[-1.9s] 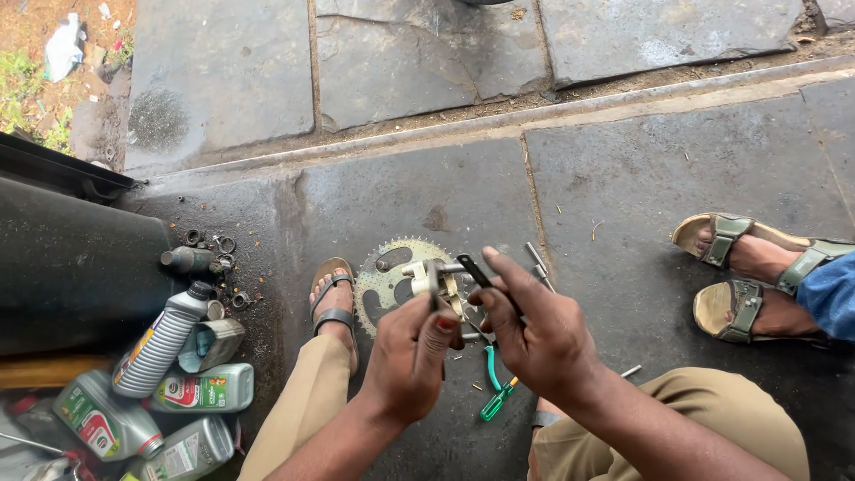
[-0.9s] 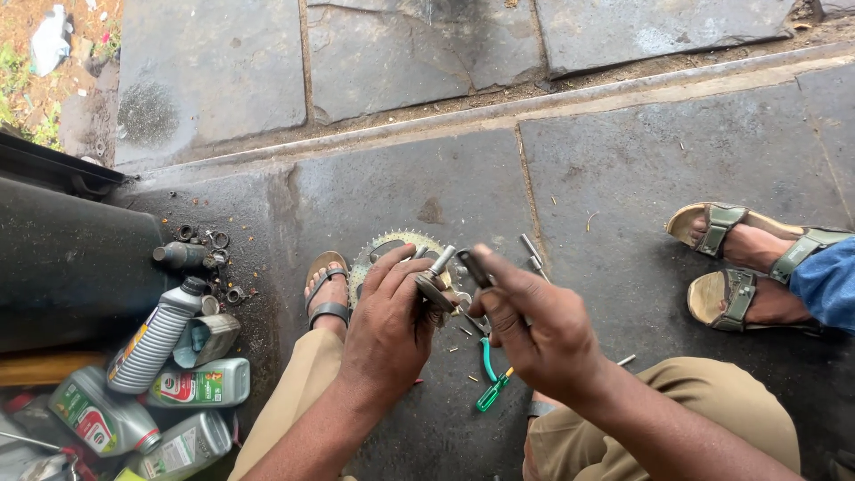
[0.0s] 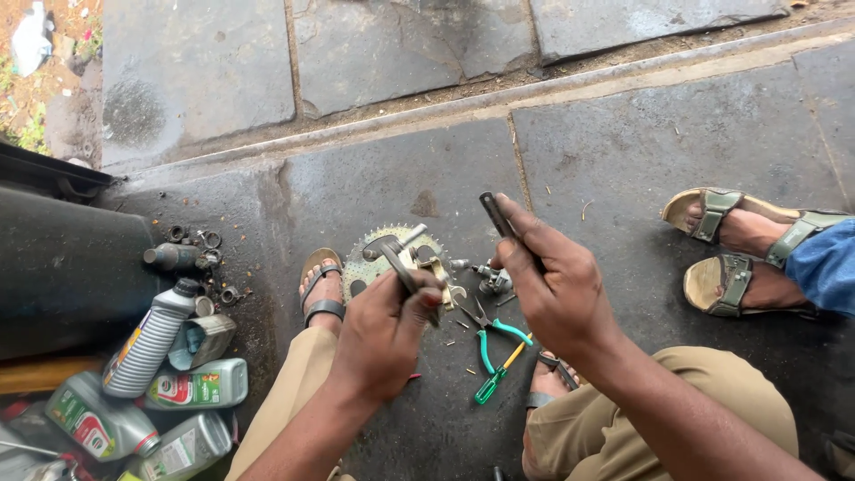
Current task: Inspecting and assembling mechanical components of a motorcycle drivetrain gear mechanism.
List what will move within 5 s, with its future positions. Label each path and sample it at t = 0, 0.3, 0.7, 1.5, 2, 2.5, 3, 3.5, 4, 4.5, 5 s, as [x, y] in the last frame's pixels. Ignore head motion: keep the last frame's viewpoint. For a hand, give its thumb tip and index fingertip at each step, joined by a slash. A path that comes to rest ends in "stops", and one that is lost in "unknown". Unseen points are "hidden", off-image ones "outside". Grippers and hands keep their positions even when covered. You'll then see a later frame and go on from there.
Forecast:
grey metal caliper bracket with pins: [407, 277] [406, 295] [417, 310] [408, 306] [405, 309] [412, 315] [418, 317] stops
thin black metal strip: [512, 234] [487, 247] [458, 266] [495, 248] [485, 258] [486, 262] stops
left hand: [434, 295]/[432, 289] [385, 262]/[419, 299] [385, 269]/[422, 320] [387, 264]/[418, 320] [389, 270]/[414, 328] [394, 273]/[416, 333] [404, 277]/[423, 339] [405, 277]/[426, 337] stops
right hand: [505, 250]/[499, 201] [497, 259]/[486, 219] [467, 278]/[464, 239] [505, 266]/[482, 240] [493, 277]/[490, 240] [493, 267]/[491, 255] [488, 275]/[484, 262] [491, 273]/[488, 258] stops

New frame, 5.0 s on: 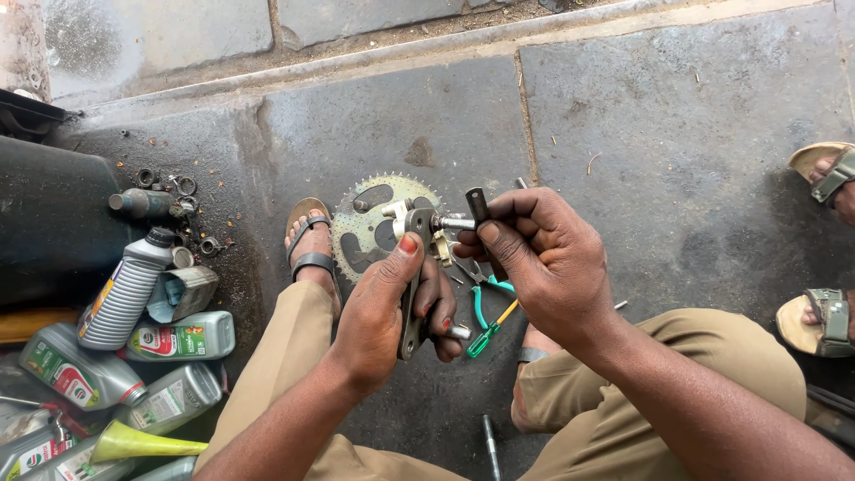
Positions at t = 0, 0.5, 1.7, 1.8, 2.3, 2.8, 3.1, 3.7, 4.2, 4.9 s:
grey metal caliper bracket with pins: [412, 285] [413, 283] [414, 282] [412, 282] [418, 249] [438, 254] [421, 264] [428, 270] stops
thin black metal strip: [484, 223] [487, 219] [486, 219] [484, 221] [497, 207] [479, 216] [448, 235] [449, 226] [466, 226] [475, 237]
left hand: [397, 234]/[418, 304] [399, 235]/[421, 302] [399, 236]/[423, 302] [397, 234]/[421, 302] [418, 260]/[426, 313] [454, 274]/[454, 301] [424, 256]/[450, 302] [438, 262]/[458, 286] stops
right hand: [493, 232]/[489, 215] [493, 226]/[489, 213] [494, 227]/[491, 212] [493, 228]/[491, 213] [509, 217]/[498, 183] [494, 238]/[479, 197] [469, 264]/[451, 219] [470, 261]/[456, 208] [484, 248]/[461, 203] [475, 253]/[473, 195]

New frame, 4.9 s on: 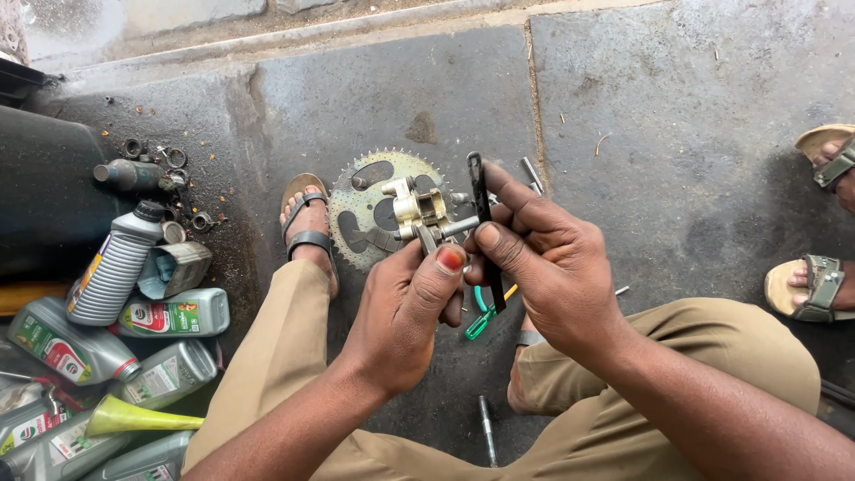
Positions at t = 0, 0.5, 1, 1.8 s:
grey metal caliper bracket with pins: [433, 257] [406, 267] [407, 274] [419, 282]
thin black metal strip: [485, 222] [474, 218] [468, 231] [470, 233]
left hand: [445, 248]/[470, 269] [389, 223]/[431, 271] [383, 224]/[425, 286] [399, 232]/[442, 287]
right hand: [485, 239]/[484, 176] [486, 241]/[473, 187] [487, 244]/[465, 208] [482, 248]/[462, 217]

